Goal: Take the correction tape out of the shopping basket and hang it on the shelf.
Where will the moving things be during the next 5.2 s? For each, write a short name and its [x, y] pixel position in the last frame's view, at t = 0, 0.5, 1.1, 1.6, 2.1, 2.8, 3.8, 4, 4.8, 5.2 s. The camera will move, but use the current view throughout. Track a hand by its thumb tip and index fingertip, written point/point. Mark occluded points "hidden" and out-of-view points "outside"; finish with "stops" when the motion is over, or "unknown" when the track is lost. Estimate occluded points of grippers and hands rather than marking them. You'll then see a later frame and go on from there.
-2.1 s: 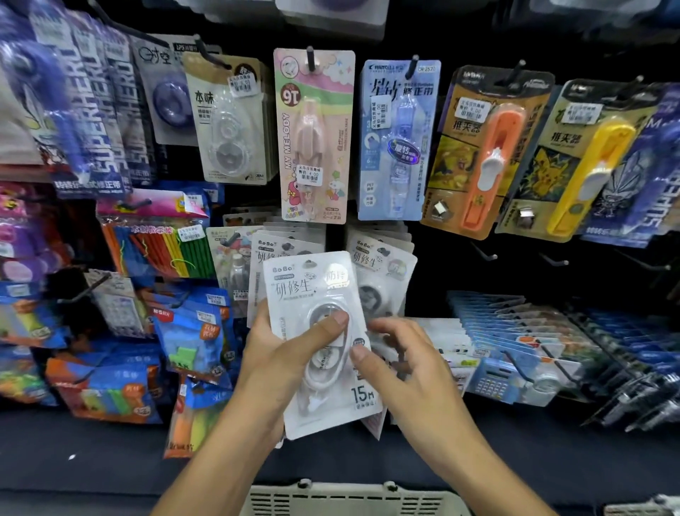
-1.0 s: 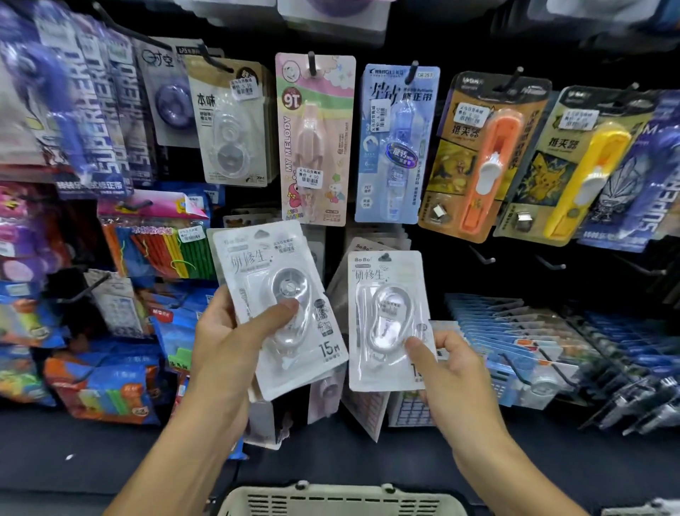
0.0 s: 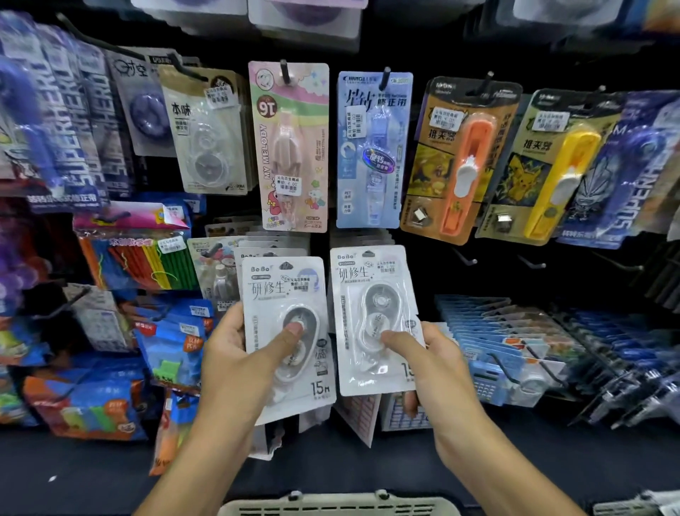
white correction tape pack: [377, 319] [365, 300] [365, 300] hidden hidden hidden hidden hidden hidden hidden
white correction tape pack: [289, 335] [284, 328] [372, 337] [355, 294] [362, 278] hidden hidden hidden hidden hidden
left hand: [300, 329]/[285, 301] [295, 320]/[280, 296] [304, 341]/[297, 286] [302, 344]/[301, 294] [309, 416]/[307, 374] outside outside outside outside outside
right hand: [385, 333]/[382, 330] [368, 345]/[398, 308] [378, 338]/[387, 310] [364, 295]/[371, 276] [379, 493]/[376, 483] outside outside outside outside outside

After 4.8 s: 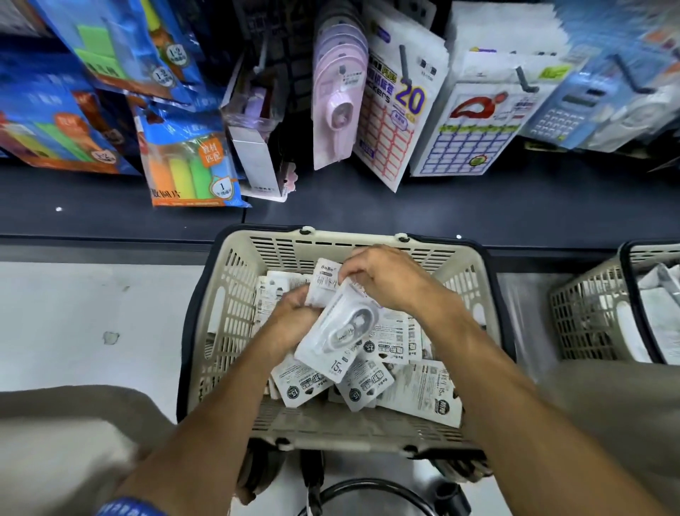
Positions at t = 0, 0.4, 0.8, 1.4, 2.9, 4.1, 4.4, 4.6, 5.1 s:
white correction tape pack: [340, 330] [335, 332] [309, 315] [312, 278] [262, 278] hidden hidden hidden hidden
white correction tape pack: [322, 282] [313, 299] hidden hidden hidden hidden hidden hidden hidden
yellow correction tape pack: hidden hidden hidden [335, 316] [288, 312] [312, 318] [321, 319] [319, 317] [331, 258]
yellow correction tape pack: hidden hidden hidden hidden hidden hidden hidden [393, 341] [468, 191]
left hand: [332, 310]/[339, 298] [342, 324]/[325, 305] [318, 308]/[285, 294] [321, 302]/[326, 290] [298, 298]/[260, 295] [328, 315]/[305, 306] [332, 315]/[311, 308] [329, 315]/[307, 304] [351, 266]/[325, 230]
right hand: [353, 277]/[334, 279] [372, 298]/[371, 271] [373, 310]/[368, 296] [361, 285]/[357, 285] [338, 293]/[330, 270] [419, 342]/[398, 312] [411, 333]/[374, 316] [384, 323]/[373, 325] [481, 153]/[482, 160]

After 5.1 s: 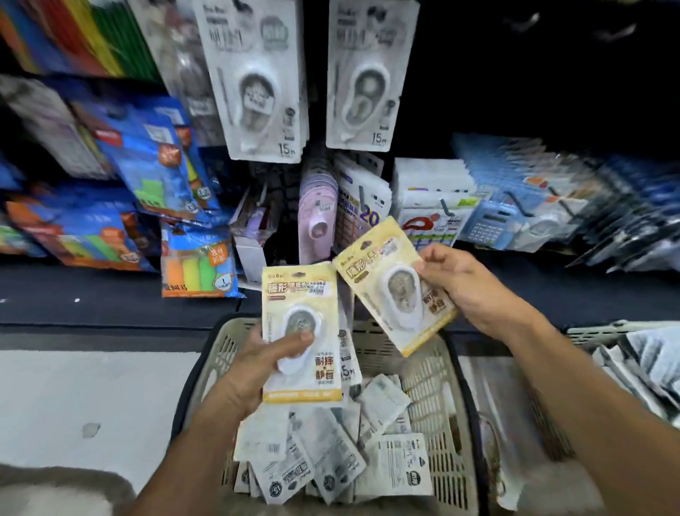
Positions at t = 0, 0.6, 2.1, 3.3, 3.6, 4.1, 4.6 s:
white correction tape pack: hidden hidden hidden [397, 76] [412, 74] [396, 94] outside
white correction tape pack: hidden hidden hidden [391, 197] [392, 201] [284, 99] [338, 127]
yellow correction tape pack: [302, 333] [281, 128] [348, 134] [512, 130] [478, 79] stops
yellow correction tape pack: [395, 285] [524, 91] [552, 76] outside outside hidden hidden
left hand: [319, 340]/[304, 313] [306, 105]/[297, 64] [386, 83]/[370, 69] [432, 67]/[394, 38] [449, 86]/[423, 59] [284, 50]/[280, 23] [332, 90]/[342, 37]
right hand: [413, 258]/[414, 262] [570, 70]/[556, 92] [558, 94]/[592, 84] [547, 111]/[571, 112] [447, 135]/[465, 113] [405, 100]/[412, 89] [343, 119]/[386, 73]

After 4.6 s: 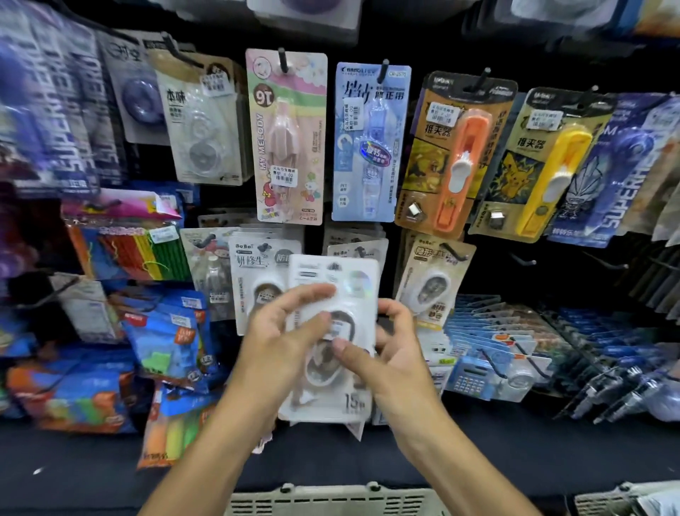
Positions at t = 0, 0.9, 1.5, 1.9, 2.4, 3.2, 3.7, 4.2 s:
white correction tape pack: [331, 338] [351, 291] [360, 267] stops
left hand: [328, 315]/[335, 288] [307, 344]/[290, 283] outside/[278, 514] outside outside outside outside outside
right hand: [336, 340]/[367, 302] [377, 318]/[377, 275] [328, 437]/[325, 408] outside outside outside outside outside

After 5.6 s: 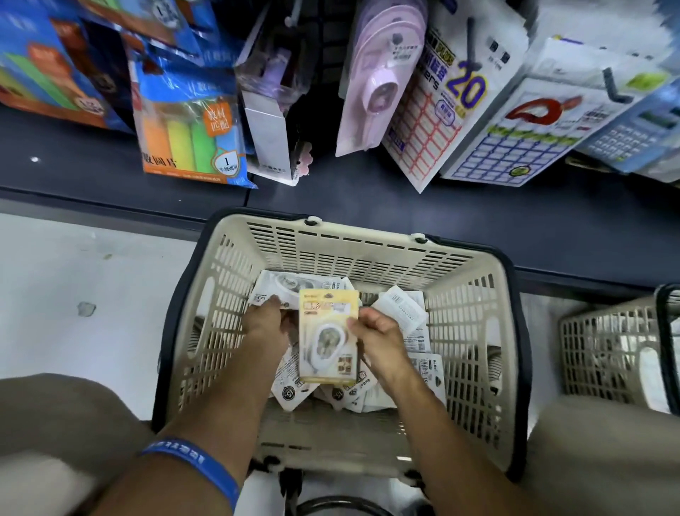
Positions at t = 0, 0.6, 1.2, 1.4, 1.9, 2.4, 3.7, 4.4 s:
yellow correction tape pack: [328, 335] [348, 312] [306, 327] [297, 327] [391, 401] hidden hidden hidden
yellow correction tape pack: hidden hidden [350, 360] [344, 357] [409, 258] outside outside outside
white correction tape pack: [285, 287] [289, 277] [253, 285] [249, 292] [285, 317] hidden hidden hidden
left hand: [283, 300]/[281, 300] [291, 278]/[295, 273] [293, 301]/[284, 294] [284, 294]/[284, 300] [377, 246]/[377, 254] unknown
right hand: [351, 321]/[345, 320] [360, 287]/[365, 292] [337, 353]/[339, 342] [347, 366]/[343, 347] [434, 245]/[433, 220] unknown

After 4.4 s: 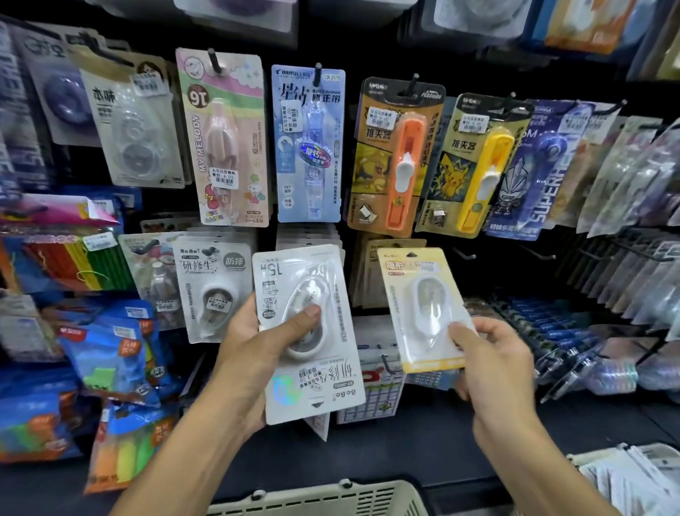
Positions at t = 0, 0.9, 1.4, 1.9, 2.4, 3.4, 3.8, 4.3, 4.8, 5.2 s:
yellow correction tape pack: [427, 309] [381, 274] [381, 274] [381, 274] [381, 274] hidden hidden hidden hidden hidden
white correction tape pack: [308, 333] [362, 316] [319, 339] [337, 311] [314, 292] [314, 292] [314, 292] [314, 292] hidden hidden
yellow correction tape pack: hidden [290, 367] [237, 338] [213, 311] [305, 363] [397, 283] [397, 283] [397, 283] hidden hidden
left hand: [319, 320]/[311, 293] [322, 360]/[306, 316] [238, 309]/[238, 298] [199, 289]/[198, 275] [279, 370]/[326, 354] [258, 353]/[258, 294] [251, 364]/[240, 296] outside/[255, 512] outside outside
right hand: [452, 320]/[454, 323] [396, 322]/[392, 309] [343, 367]/[346, 361] [329, 354]/[321, 368] [312, 352]/[307, 332] [406, 341]/[416, 303] [319, 332]/[294, 270] outside outside outside

